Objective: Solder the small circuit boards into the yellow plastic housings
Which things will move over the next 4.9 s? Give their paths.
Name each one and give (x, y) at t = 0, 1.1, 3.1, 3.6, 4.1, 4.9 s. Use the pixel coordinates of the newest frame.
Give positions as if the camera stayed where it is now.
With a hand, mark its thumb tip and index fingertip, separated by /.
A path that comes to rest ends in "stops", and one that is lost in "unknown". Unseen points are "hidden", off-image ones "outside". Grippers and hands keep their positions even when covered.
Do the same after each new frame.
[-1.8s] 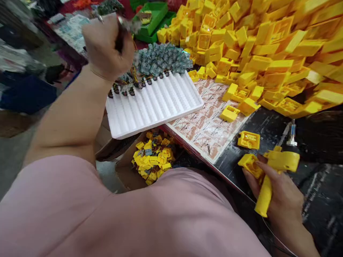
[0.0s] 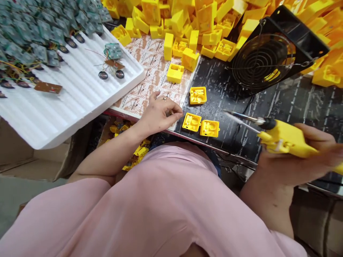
yellow soldering gun: hidden (248, 158) (241, 161) hidden hidden (235, 121)
yellow plastic housing: (191, 122) (191, 122) (191, 122) (191, 122) (194, 122) (161, 126)
left hand: (180, 114)/(179, 117) (184, 117)/(182, 117) (182, 120)/(180, 123) (183, 120)/(180, 123) (183, 121)/(180, 123) (160, 132)/(170, 119)

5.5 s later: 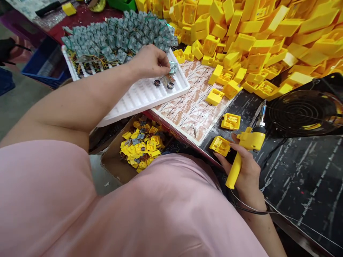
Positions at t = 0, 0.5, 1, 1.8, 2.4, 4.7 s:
small green circuit board with speaker: (172, 68) (171, 66) (178, 80) (191, 102) stops
left hand: (181, 61)/(168, 68) (166, 66)/(162, 64) (176, 71)/(177, 71) (149, 152)/(154, 143) (135, 152)/(132, 152) (212, 135)/(210, 137)
right hand: (216, 153)/(229, 143) (216, 154)/(232, 142) (216, 154)/(231, 142) (215, 155)/(232, 142) (212, 159)/(233, 142) unknown

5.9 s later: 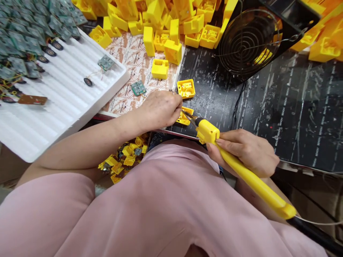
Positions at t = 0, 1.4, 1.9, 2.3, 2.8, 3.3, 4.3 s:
yellow soldering gun: (228, 153) (239, 154) (238, 154) (230, 120) (222, 86) (196, 72) hidden
yellow plastic housing: (185, 116) (185, 116) (185, 116) (185, 116) (185, 116) (182, 128) (182, 128)
yellow plastic housing: (186, 89) (186, 89) (186, 89) (186, 89) (186, 89) (189, 90) (182, 103)
left hand: (176, 108)/(176, 108) (175, 114)/(173, 117) (177, 113)/(174, 117) (175, 113)/(171, 117) (178, 113)/(175, 116) (137, 92)/(148, 91) (166, 97)/(169, 99)
right hand: (207, 139)/(217, 147) (212, 144)/(222, 147) (211, 146)/(220, 147) unknown

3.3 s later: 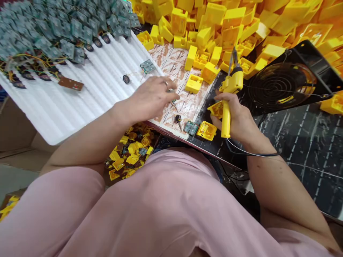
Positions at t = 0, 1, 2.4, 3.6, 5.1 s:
yellow soldering gun: (229, 96) hidden (248, 159) (269, 165) (278, 169)
yellow plastic housing: (217, 109) (207, 120) stops
left hand: (167, 99)/(176, 99) (196, 110)/(196, 113) (203, 112)/(199, 115) (199, 115)/(195, 118) (199, 117)/(194, 119)

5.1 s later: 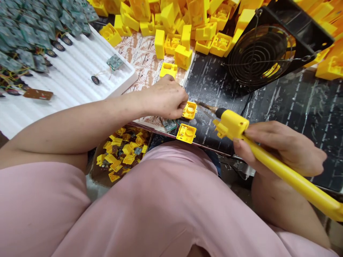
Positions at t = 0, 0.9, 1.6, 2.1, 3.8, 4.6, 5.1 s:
yellow soldering gun: (257, 151) (242, 159) (242, 160) (264, 151) (233, 106) (219, 107) (223, 115)
yellow plastic housing: (186, 133) (186, 133) (186, 133) (186, 133) (186, 133) (203, 115) (207, 120)
yellow plastic housing: (189, 110) (189, 110) (189, 110) (189, 110) (183, 109) (173, 104) (184, 112)
left hand: (179, 108)/(177, 111) (180, 107)/(177, 108) (180, 108)/(179, 111) (180, 109)/(177, 111) (186, 122)/(193, 103) (174, 114)/(179, 87) (182, 121)/(190, 95)
right hand: (227, 138)/(234, 132) (218, 145)/(230, 142) (216, 148)/(221, 151) (235, 133)/(271, 119) (207, 123)/(213, 110) (197, 125)/(204, 106) (200, 127)/(206, 109)

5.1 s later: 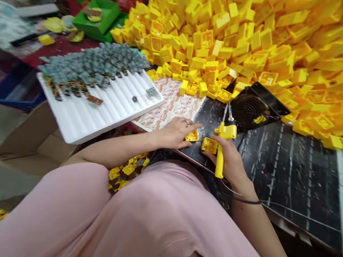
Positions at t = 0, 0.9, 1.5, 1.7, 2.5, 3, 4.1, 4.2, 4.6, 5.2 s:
yellow soldering gun: (222, 143) (212, 136) (232, 152) (238, 155) (266, 170) (260, 181) (235, 178) (249, 181) (236, 176) (242, 178)
small green circuit board with speaker: (151, 92) (148, 76) (173, 129) (177, 128) hidden hidden hidden hidden hidden hidden
left hand: (189, 142)/(198, 123) (148, 74)/(151, 64) (173, 126)/(171, 122) (181, 132)/(181, 128) (181, 128)/(182, 128) (188, 133)/(189, 134) stops
right hand: (203, 150)/(210, 136) (196, 145)/(202, 129) (211, 150)/(215, 143) unknown

